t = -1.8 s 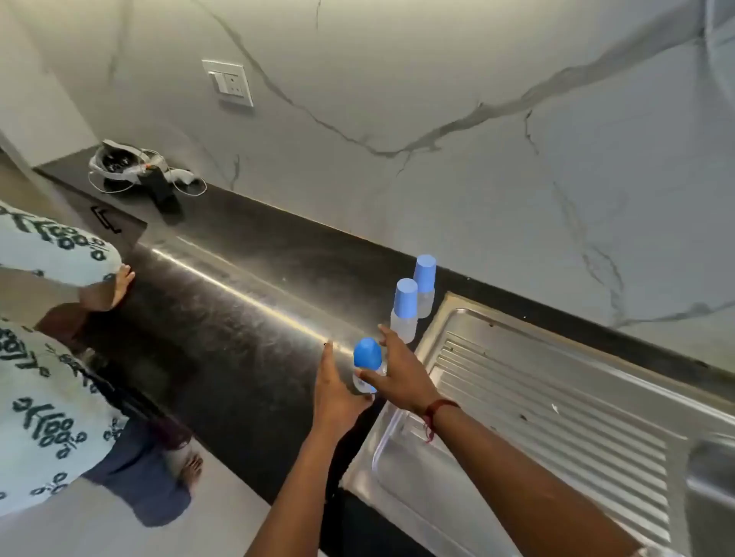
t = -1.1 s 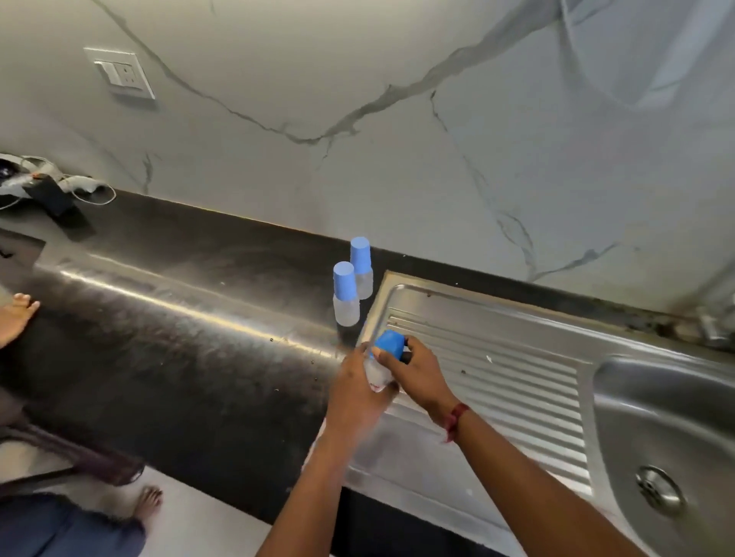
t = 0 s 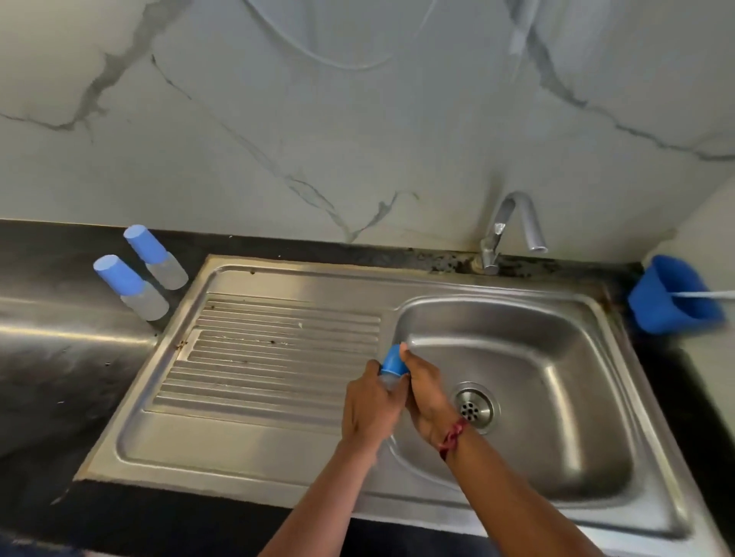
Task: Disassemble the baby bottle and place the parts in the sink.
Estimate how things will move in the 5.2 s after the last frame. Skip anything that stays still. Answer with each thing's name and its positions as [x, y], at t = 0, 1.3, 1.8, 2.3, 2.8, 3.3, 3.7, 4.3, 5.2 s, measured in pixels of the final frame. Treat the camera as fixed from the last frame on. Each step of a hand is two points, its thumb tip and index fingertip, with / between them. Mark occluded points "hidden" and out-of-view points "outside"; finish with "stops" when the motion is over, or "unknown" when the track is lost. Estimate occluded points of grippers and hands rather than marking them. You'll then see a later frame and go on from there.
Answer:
small printed baby bottle body: [389, 381] [434, 393] [428, 393] [439, 395] [445, 392] [443, 373] [442, 381] [447, 381] [426, 360]
dark blue domed bottle cap: [395, 361] [446, 363] [456, 357] [505, 367] stops
bright blue screw ring: hidden [431, 361] [426, 361] [440, 363] [450, 360] [453, 362] [455, 365] [464, 373] [489, 361]
clear silicone nipple: hidden [433, 348] [426, 349] [442, 351] [455, 348] [463, 348] [470, 360] [479, 367] [503, 364]
left hand: [408, 371]/[391, 378] [444, 360]/[437, 360] [426, 362]/[430, 363] [438, 364]/[443, 373] [453, 361]/[446, 372] [472, 379]/[441, 359] [471, 392]/[446, 372] [474, 398]/[451, 370] [439, 371]/[426, 348]
right hand: [401, 348]/[385, 359] [436, 363]/[445, 356] [453, 359]/[460, 349] [499, 366]/[511, 356] [464, 339]/[461, 354] [444, 346]/[454, 365] [455, 374]/[452, 362] [464, 372]/[458, 355] [487, 370]/[489, 354]

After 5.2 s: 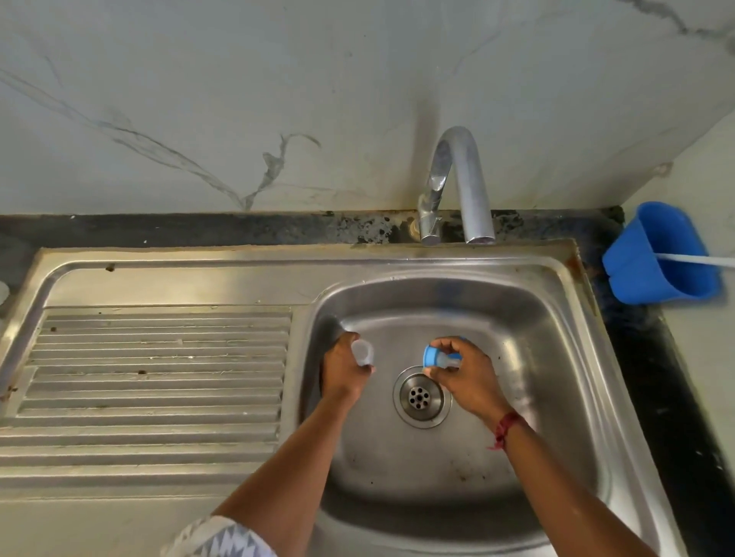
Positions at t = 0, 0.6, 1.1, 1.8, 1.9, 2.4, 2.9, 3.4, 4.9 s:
bright blue screw ring: [431, 357] [429, 356] [408, 397] [388, 445] [390, 452] [413, 425] [424, 418] [399, 424] [401, 434]
clear silicone nipple: [448, 361] [446, 363] [431, 398] [412, 442] [415, 449] [432, 422] [440, 419] [417, 426] [416, 434]
left hand: [373, 370]/[358, 340] [384, 362]/[363, 318] [410, 386]/[411, 381] [391, 441]/[396, 432] [393, 448]/[397, 437] [422, 419]/[418, 407] [437, 421]/[421, 394] [409, 430]/[400, 401] [410, 446]/[400, 408]
right hand: [428, 370]/[431, 349] [425, 367]/[429, 344] [404, 413]/[413, 381] [402, 454]/[405, 430] [403, 460]/[406, 437] [425, 431]/[426, 420] [425, 420]/[442, 424] [411, 434]/[418, 428] [413, 439]/[417, 434]

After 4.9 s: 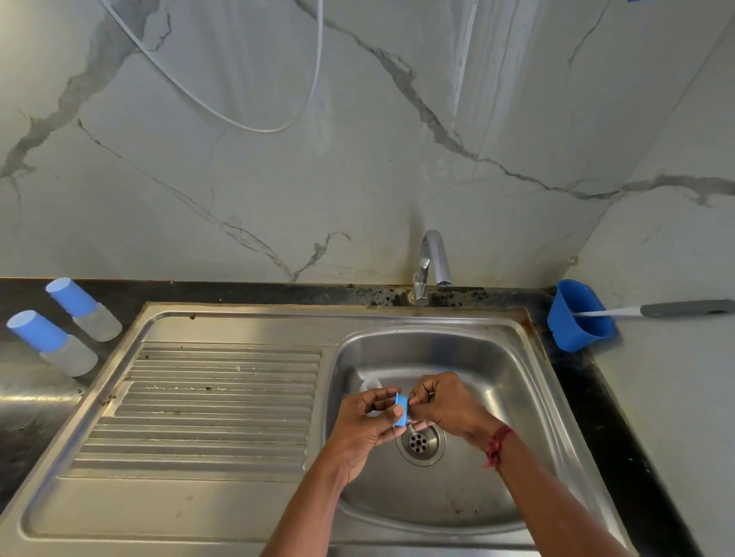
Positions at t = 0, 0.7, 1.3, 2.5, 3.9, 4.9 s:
bright blue screw ring: [401, 410] [394, 397] [390, 394] [399, 392] [406, 419] [421, 401]
clear silicone nipple: [411, 410] [406, 398] [402, 396] [409, 400] [394, 420] [406, 408]
left hand: [406, 411]/[400, 394] [397, 395]/[395, 383] [391, 384]/[396, 384] [407, 407]/[399, 379] [407, 409]/[404, 419] [409, 412]/[414, 407]
right hand: [409, 415]/[412, 412] [408, 412]/[406, 398] [405, 404]/[402, 394] [409, 404]/[410, 390] [407, 440]/[402, 403] [425, 402]/[422, 396]

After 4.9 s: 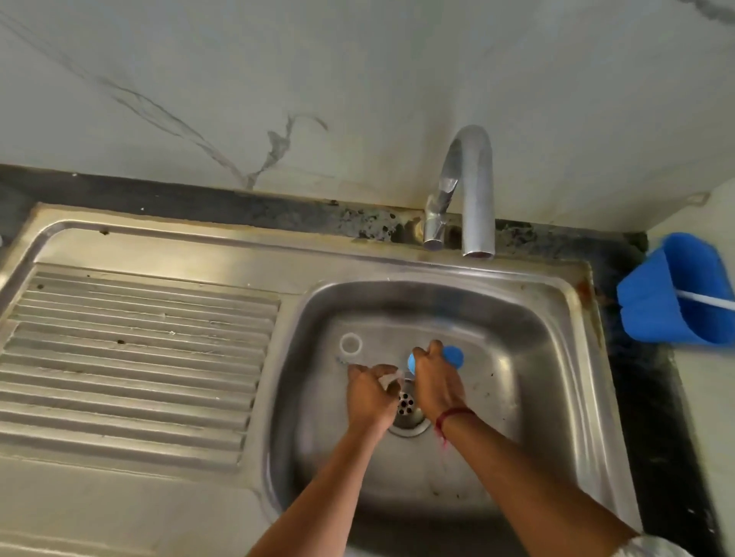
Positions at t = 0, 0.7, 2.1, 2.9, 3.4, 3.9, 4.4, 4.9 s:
clear silicone nipple: [390, 378] [387, 359] hidden [377, 360] stops
tall translucent baby bottle body: outside outside outside outside outside outside [113, 444] [293, 481]
light blue flat-topped bottle cap: outside outside outside outside outside outside [70, 386] [309, 424]
left hand: [394, 384]/[401, 380] [379, 365]/[391, 370] [189, 372]/[192, 350] outside outside outside [76, 396]/[101, 415] [325, 461]/[291, 459]
right hand: [417, 373]/[415, 363] [423, 363]/[419, 354] [266, 371]/[257, 344] outside outside outside [63, 428]/[96, 443] [301, 390]/[312, 395]

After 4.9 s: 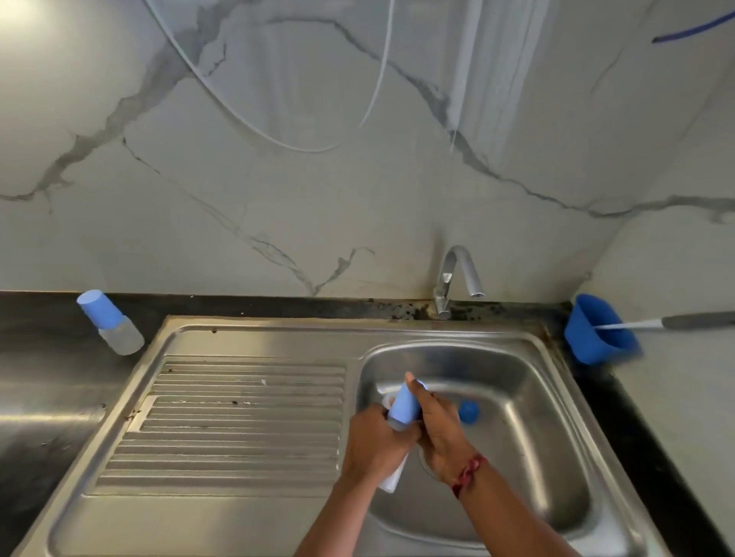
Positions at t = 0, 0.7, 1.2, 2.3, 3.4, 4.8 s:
tall translucent baby bottle body: [392, 465] [459, 480] [436, 471] [432, 444] [436, 428] [416, 437]
light blue flat-topped bottle cap: [407, 402] [463, 411] [490, 406] hidden hidden hidden
light blue screw ring: hidden [464, 433] [433, 429] [427, 411] [459, 423] [463, 420]
clear silicone nipple: hidden hidden [435, 415] [425, 396] hidden [478, 419]
left hand: [420, 423]/[396, 433] [479, 436]/[464, 446] [445, 427]/[438, 442] [446, 429]/[421, 422] [456, 445]/[441, 411] [423, 452]/[409, 428]
right hand: [400, 380]/[397, 398] [465, 393]/[453, 413] [494, 394]/[487, 406] [457, 411]/[458, 419] [452, 401]/[455, 423] [466, 440]/[460, 414]

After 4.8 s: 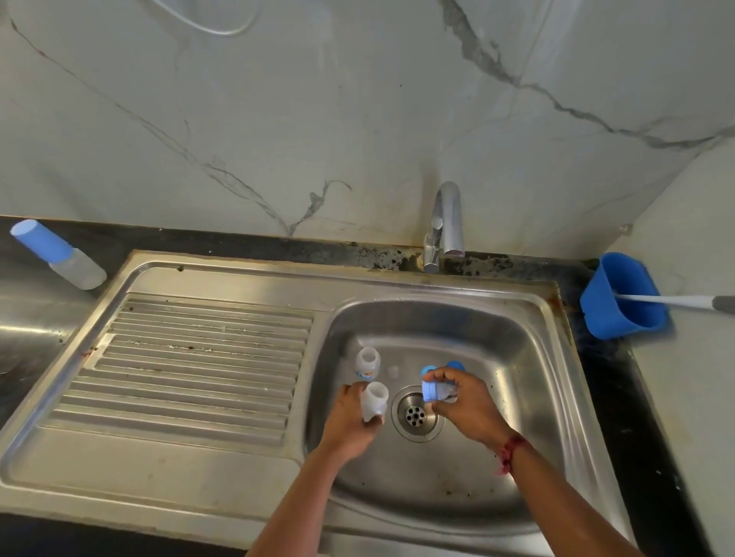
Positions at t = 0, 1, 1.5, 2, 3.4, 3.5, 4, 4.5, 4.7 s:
tall translucent baby bottle body: [373, 403] [356, 392] stops
light blue screw ring: [430, 390] [426, 383] [413, 386] [397, 393] [405, 397] [410, 399] [406, 417] [433, 425] [433, 423]
clear silicone nipple: [447, 392] [442, 384] [431, 391] [416, 397] [391, 394] [394, 396] [390, 417] [400, 423] [403, 417]
left hand: [380, 419]/[371, 390] [362, 401]/[347, 372] [412, 387]/[411, 374] [394, 384]/[405, 388] [407, 407]/[405, 378] [412, 414]/[407, 378] [409, 430]/[402, 412] [410, 441]/[398, 429] [411, 425]/[407, 426]
right hand: [430, 412]/[426, 384] [422, 399]/[421, 372] [407, 402]/[410, 371] [408, 399]/[406, 390] [411, 406]/[414, 395] [413, 409]/[418, 398] [415, 429]/[415, 398] [435, 443]/[429, 428] [445, 442]/[427, 428]

